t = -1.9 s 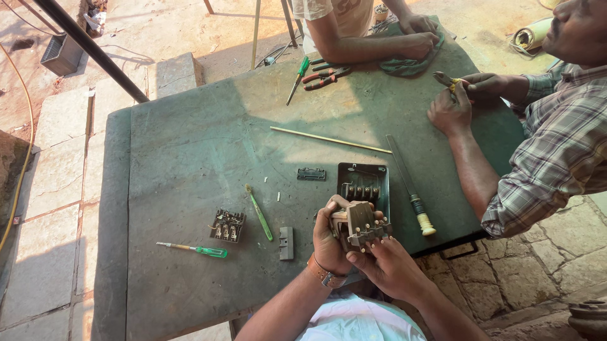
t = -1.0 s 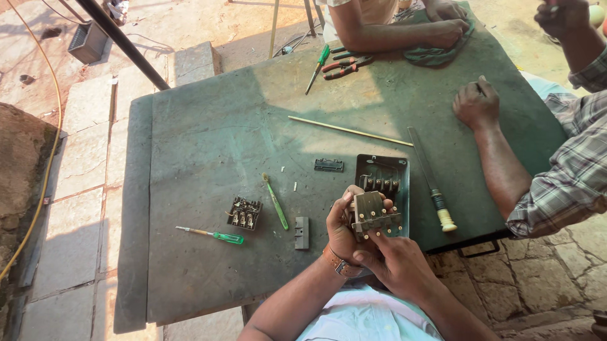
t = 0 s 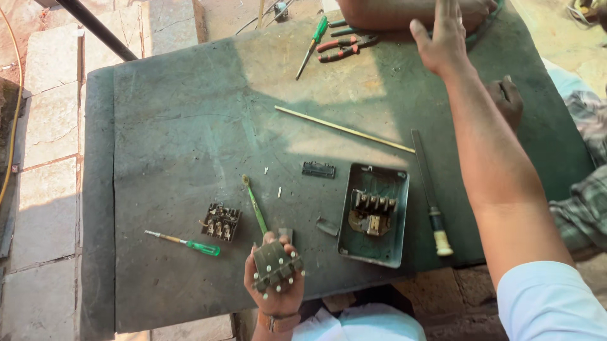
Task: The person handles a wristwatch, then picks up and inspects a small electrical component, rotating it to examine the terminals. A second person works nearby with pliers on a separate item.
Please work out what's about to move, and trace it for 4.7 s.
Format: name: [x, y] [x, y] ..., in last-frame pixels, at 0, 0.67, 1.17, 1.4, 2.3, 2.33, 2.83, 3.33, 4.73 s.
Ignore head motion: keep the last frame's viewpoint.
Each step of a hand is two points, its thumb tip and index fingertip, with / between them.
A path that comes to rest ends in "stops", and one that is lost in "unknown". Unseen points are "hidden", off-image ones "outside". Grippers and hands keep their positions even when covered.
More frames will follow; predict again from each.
dark contactor block with brass terminals: [275, 267] [269, 267] [246, 264] [246, 263] [313, 239] [314, 238] [300, 241] [294, 239] [294, 222]
left hand: [252, 249]/[270, 239] [245, 247]/[263, 241] [222, 242]/[240, 243] [224, 240]/[242, 240] [283, 216]/[302, 216] [285, 216]/[305, 215] [274, 219]/[296, 212] [269, 218]/[292, 213] [268, 202]/[289, 195]

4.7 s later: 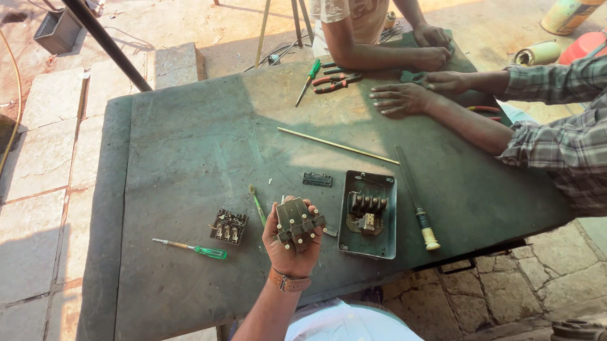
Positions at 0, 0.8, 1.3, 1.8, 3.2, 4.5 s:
dark contactor block with brass terminals: [297, 224] [343, 228] [337, 227] [331, 226] [348, 233] [332, 235]
left hand: [273, 206]/[293, 199] [314, 206]/[325, 212] [309, 211]/[322, 212] [311, 210]/[322, 214] [318, 215]/[332, 222] [311, 215]/[327, 214]
right hand: outside [333, 271]/[338, 246] [328, 278]/[332, 236] [323, 283]/[328, 243] [326, 281]/[334, 248] [321, 289]/[327, 249]

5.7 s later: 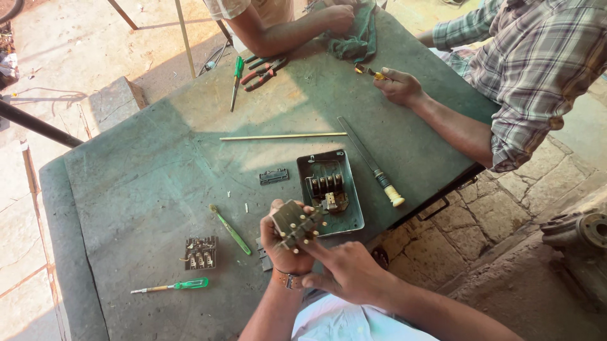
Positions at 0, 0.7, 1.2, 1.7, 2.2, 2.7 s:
dark contactor block with brass terminals: [296, 225] [303, 225] [294, 226] [306, 231] [311, 226] [317, 226]
left hand: [271, 214]/[285, 211] [277, 213]/[290, 211] [275, 215]/[289, 212] [275, 214]/[289, 213] [278, 213]/[294, 214] [285, 215]/[305, 216]
right hand: [303, 282]/[304, 239] [308, 280]/[307, 235] [307, 283]/[306, 238] [304, 283]/[306, 245] [310, 282]/[308, 243] [315, 268]/[316, 247]

